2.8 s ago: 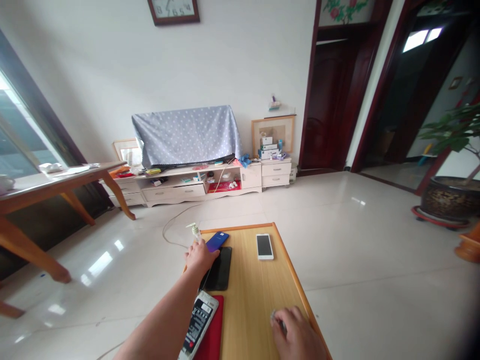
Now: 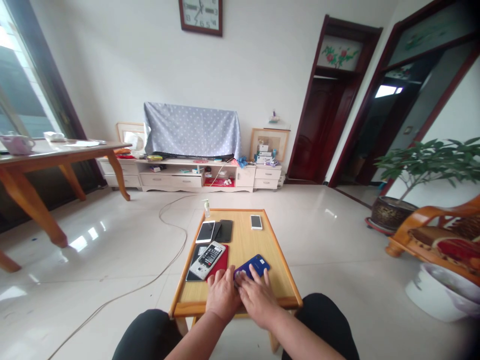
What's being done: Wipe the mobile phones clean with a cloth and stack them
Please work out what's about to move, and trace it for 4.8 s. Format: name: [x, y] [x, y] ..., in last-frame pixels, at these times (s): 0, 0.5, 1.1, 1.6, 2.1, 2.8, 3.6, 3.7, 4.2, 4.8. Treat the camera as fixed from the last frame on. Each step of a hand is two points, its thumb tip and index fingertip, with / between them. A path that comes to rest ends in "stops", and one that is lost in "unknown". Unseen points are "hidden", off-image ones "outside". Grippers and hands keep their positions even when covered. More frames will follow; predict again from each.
blue-purple smartphone: [251, 271] [251, 270] [247, 273] [249, 272] [251, 271] [248, 275] [247, 273] [249, 277] [245, 278] [245, 279]
small white wiping cloth: [240, 277] [238, 267] [253, 267] [260, 265] [250, 259] [261, 262] [253, 265] [256, 262] [254, 258] [251, 265]
left hand: [241, 287]/[236, 269] [244, 288]/[237, 268] [243, 289]/[236, 269] [244, 289]/[237, 271] [244, 290]/[238, 271] [245, 294]/[237, 276] [235, 282]/[238, 283] [234, 281]/[237, 285] [229, 281]/[233, 274] [236, 284]/[233, 274]
right hand: [246, 282]/[239, 272] [243, 270]/[237, 264] [256, 273]/[254, 263] [255, 278]/[253, 267] [243, 265]/[239, 265] [261, 266]/[260, 258] [260, 265]/[256, 258] [264, 261]/[260, 255] [262, 262]/[257, 258] [257, 273]/[251, 270]

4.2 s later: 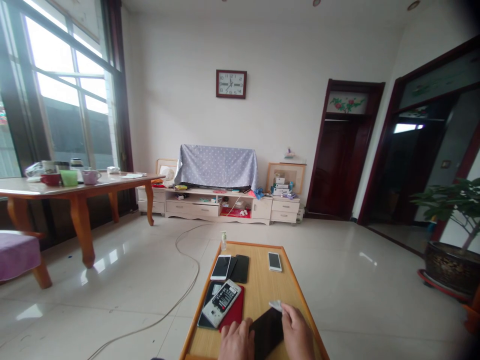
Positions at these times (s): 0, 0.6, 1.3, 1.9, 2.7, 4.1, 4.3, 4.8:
small white wiping cloth: [276, 305] [273, 315] [275, 319] [276, 315] [274, 311] [261, 316] [267, 308] [269, 327]
left hand: [248, 331]/[252, 322] [256, 336]/[252, 323] [266, 355]/[257, 328] [266, 350]/[258, 326] stops
right hand: [285, 311]/[279, 306] [280, 326]/[272, 321] [288, 323]/[281, 324] [277, 330]/[274, 324] [271, 326]/[268, 318] [265, 324]/[259, 313] [268, 320]/[266, 307] [273, 340]/[268, 323]

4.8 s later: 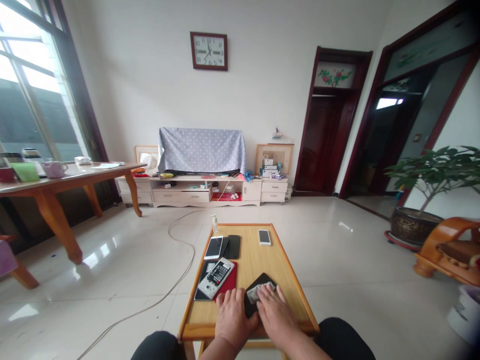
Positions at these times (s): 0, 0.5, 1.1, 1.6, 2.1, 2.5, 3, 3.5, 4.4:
blue-purple smartphone: [259, 294] [261, 291] [265, 286] [260, 291] stops
small white wiping cloth: [257, 292] [260, 299] [265, 285] [261, 288] [265, 276] [262, 283] [263, 288] [258, 289] [257, 282]
left hand: [255, 310]/[247, 295] [256, 309]/[249, 295] [253, 310]/[250, 286] [268, 318]/[256, 294] [262, 310]/[249, 287] [256, 312]/[252, 289] [255, 310]/[250, 291] stops
right hand: [261, 302]/[257, 288] [266, 309]/[260, 294] [267, 295]/[270, 285] [269, 295]/[269, 295] [269, 282]/[267, 285] [272, 289]/[268, 288] [273, 290]/[268, 289] [260, 302]/[256, 288] [259, 295]/[255, 284]

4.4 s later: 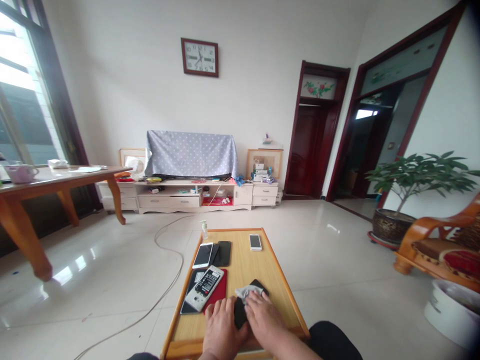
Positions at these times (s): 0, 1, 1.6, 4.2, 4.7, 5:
small white wiping cloth: [247, 293] [244, 282] [265, 294] [251, 293] stops
right hand: [249, 307]/[244, 295] [247, 288]/[243, 287] [272, 301]/[266, 297] [245, 306]/[239, 296] [245, 305]/[243, 289] [240, 306]/[236, 296]

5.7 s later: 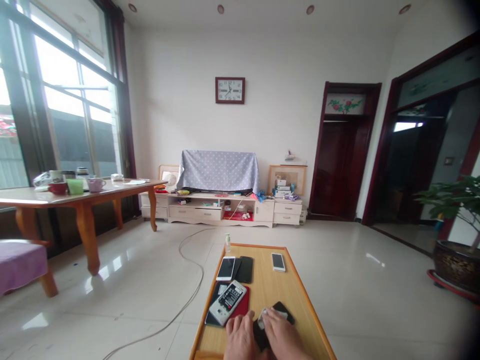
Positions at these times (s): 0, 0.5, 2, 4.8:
small white wiping cloth: [266, 317] [275, 310] [277, 306] hidden
right hand: [264, 318]/[259, 313] [275, 318]/[270, 312] [280, 312]/[276, 301] unknown

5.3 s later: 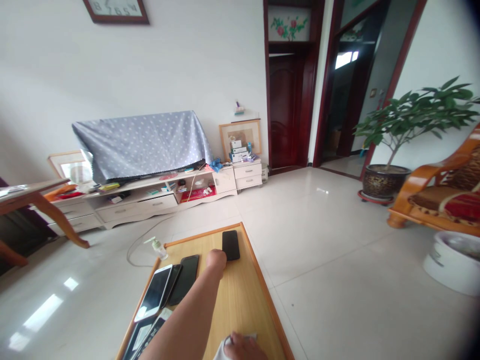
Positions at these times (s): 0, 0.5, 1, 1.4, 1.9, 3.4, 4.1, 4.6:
white smartphone with exposed battery: [154, 333] [154, 333] [154, 333] [152, 355] [160, 343] outside outside outside
small white wiping cloth: hidden [221, 358] outside outside outside hidden outside outside
left hand: [229, 247]/[224, 246] [224, 257]/[219, 256] [197, 318]/[193, 300] outside/[147, 352] outside outside outside outside

